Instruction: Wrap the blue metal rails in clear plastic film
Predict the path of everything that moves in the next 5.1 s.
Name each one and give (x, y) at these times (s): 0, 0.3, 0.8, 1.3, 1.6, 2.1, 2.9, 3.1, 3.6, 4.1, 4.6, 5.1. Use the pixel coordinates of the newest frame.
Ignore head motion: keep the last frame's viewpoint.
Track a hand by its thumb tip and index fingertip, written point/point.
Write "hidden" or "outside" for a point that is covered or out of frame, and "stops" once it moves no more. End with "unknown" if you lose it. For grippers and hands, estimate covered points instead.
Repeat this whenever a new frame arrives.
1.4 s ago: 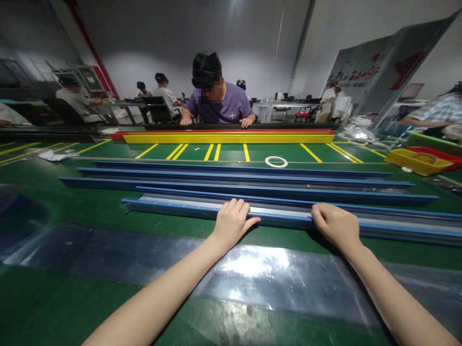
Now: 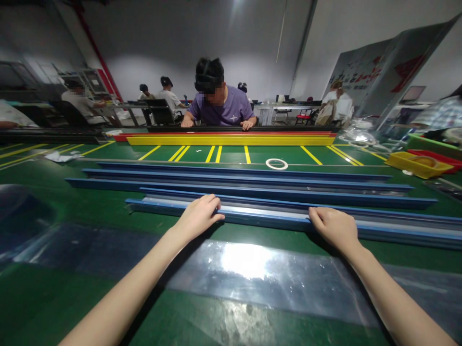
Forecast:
blue metal rail lined with film: (284, 215) (282, 215) (277, 214) (277, 215) (275, 216) (274, 220) (275, 221) (273, 220) (274, 223) (289, 230) stops
left hand: (223, 217)/(218, 212) (210, 215)/(205, 209) (209, 213)/(205, 212) (209, 214)/(204, 211) (210, 214)/(204, 212) (214, 222)/(207, 217) (189, 220)/(180, 218) (189, 220)/(180, 219) (191, 222)/(181, 221) (183, 228)/(172, 223) stops
right hand: (309, 210)/(314, 222) (310, 210)/(315, 223) (311, 211)/(317, 224) (300, 212)/(309, 225) (260, 210)/(269, 219) (221, 213)/(233, 218) (223, 223)/(235, 220) (223, 223)/(235, 220) (227, 225)/(239, 221) (245, 232)/(259, 230) (246, 232)/(260, 232) (235, 232)/(240, 233)

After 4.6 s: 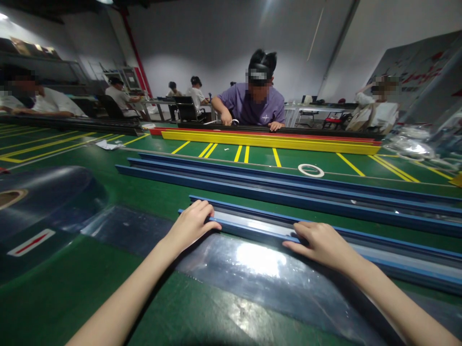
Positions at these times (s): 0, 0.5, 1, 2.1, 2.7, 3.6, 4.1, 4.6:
blue metal rail lined with film: (343, 251) (342, 251) (337, 248) (325, 247) (331, 248) (372, 252) (331, 231) (295, 222)
left hand: (221, 226)/(210, 221) (219, 225)/(209, 220) (191, 205)/(186, 214) (181, 207)/(182, 214) (179, 205)/(181, 211) (323, 237)/(308, 224) (267, 210)/(264, 205) (219, 198)/(223, 194)
right hand: (286, 241)/(299, 243) (275, 239)/(277, 241) (241, 231)/(243, 233) (203, 227)/(196, 214) (204, 224)/(200, 208) (382, 238)/(374, 241) (357, 232)/(351, 221) (353, 225)/(348, 224)

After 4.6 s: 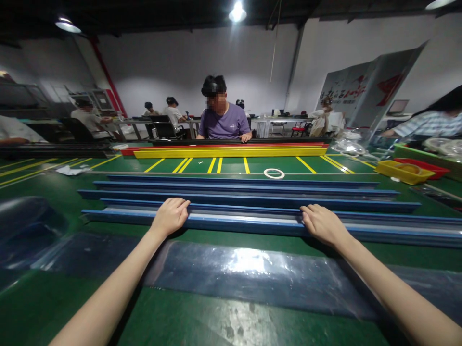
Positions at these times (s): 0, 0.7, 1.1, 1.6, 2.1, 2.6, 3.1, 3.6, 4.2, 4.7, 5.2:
blue metal rail lined with film: (260, 220) (243, 212) (243, 209) (244, 203) (245, 201) (246, 199) (246, 201) (250, 204) stops
left hand: (187, 207)/(193, 203) (226, 205)/(226, 203) (228, 200)/(229, 190) (229, 196)/(229, 191) (228, 195)/(228, 190) (227, 194)/(228, 189) (230, 192)/(231, 187) (247, 179)/(244, 174) (250, 177)/(244, 174) (249, 179)/(241, 173) (249, 180)/(243, 166)
right hand: (300, 214)/(300, 214) (258, 207)/(262, 209) (254, 203)/(255, 191) (253, 198)/(256, 191) (253, 196)/(257, 192) (252, 195)/(257, 190) (252, 192)/(253, 190) (264, 179)/(264, 173) (259, 181)/(266, 177) (258, 182)/(267, 177) (261, 179)/(270, 166)

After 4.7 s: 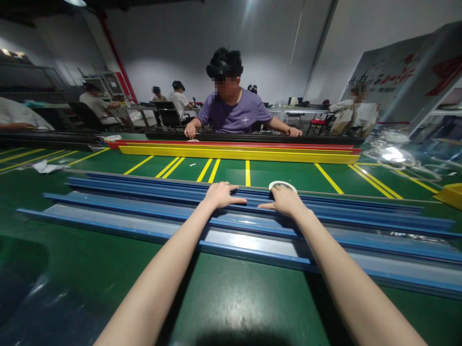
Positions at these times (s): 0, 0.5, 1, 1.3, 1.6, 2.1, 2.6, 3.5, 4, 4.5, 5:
blue metal rail lined with film: (244, 243) (244, 243) (244, 243) (244, 243) (244, 243) (244, 243) (244, 243) (244, 243) (238, 246) (235, 247) (230, 252)
blue metal rail: (248, 197) (249, 196) (261, 217) (283, 266) (304, 327) outside (287, 341) (259, 295) (253, 278) (240, 266) (211, 260)
blue metal rail: (246, 219) (246, 219) (246, 219) (246, 219) (246, 219) (246, 219) (246, 219) (246, 219) (242, 220) (240, 218) (236, 220)
left hand: (246, 201)/(238, 187) (245, 204)/(239, 181) (256, 236)/(253, 195) (273, 296)/(261, 229) outside/(270, 272) outside/(281, 295) outside/(261, 286) (271, 325)/(249, 265) (265, 303)/(245, 254) (252, 286)/(237, 244) (193, 274)/(194, 238)
right hand: (258, 205)/(272, 195) (261, 204)/(277, 185) (292, 233)/(309, 203) (318, 293)/(338, 242) outside/(372, 304) outside/(384, 335) outside/(342, 324) (294, 330)/(318, 291) (286, 308)/(309, 274) (272, 292)/(296, 264) (262, 305)/(271, 256)

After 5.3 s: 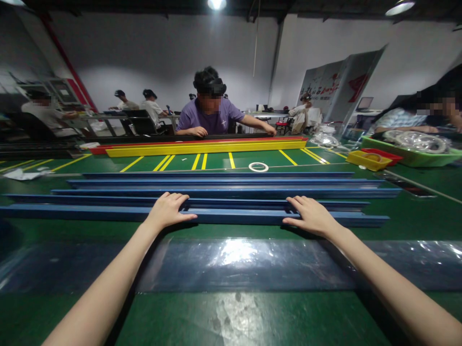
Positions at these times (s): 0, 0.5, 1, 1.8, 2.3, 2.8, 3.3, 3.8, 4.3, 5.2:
blue metal rail: (202, 212) (163, 214) (146, 211) (142, 208) (147, 206) stops
clear plastic film strip: (253, 265) (253, 265) (253, 265) (253, 265) (253, 265) (253, 265) (257, 260) (253, 217) (244, 205) (244, 208)
left hand: (196, 216)/(191, 199) (239, 208)/(236, 204) (228, 202)/(225, 204) (235, 214)/(226, 218) (228, 256)/(222, 243) (228, 244)/(220, 241) (223, 246)/(215, 241) (212, 229)/(208, 231) (181, 200)/(184, 199) (226, 225)/(224, 202)
right hand: (282, 218)/(283, 200) (245, 223)/(254, 206) (257, 218)/(258, 200) (271, 218)/(272, 199) (280, 221)/(281, 218) (288, 251)/(290, 243) (285, 242)/(291, 244) (291, 213)/(290, 218) (290, 206)/(287, 202) (277, 219)/(278, 206)

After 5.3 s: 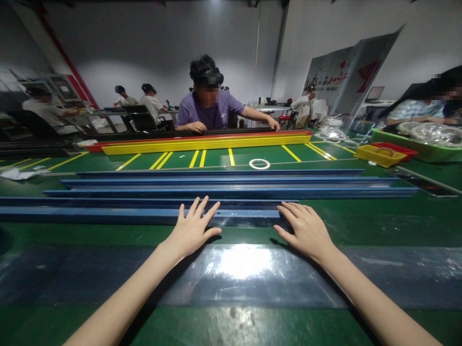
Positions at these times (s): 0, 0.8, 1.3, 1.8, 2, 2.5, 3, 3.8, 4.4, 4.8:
blue metal rail: (130, 211) (130, 211) (130, 211) (145, 206) (144, 208) (132, 208) stops
left hand: (220, 229)/(219, 204) (240, 232)/(249, 210) (254, 230)/(263, 215) (253, 226)/(258, 213) (254, 226)/(260, 211) (254, 228)/(258, 214) (255, 231)/(263, 215) (251, 224)/(253, 208) (249, 225)/(253, 212) (254, 229)/(260, 216)
right hand: (276, 226)/(277, 208) (283, 218)/(271, 205) (301, 221)/(299, 199) (299, 220)/(295, 199) (286, 220)/(283, 199) (281, 221)/(280, 204) (279, 227)/(267, 212) (282, 224)/(273, 214) stops

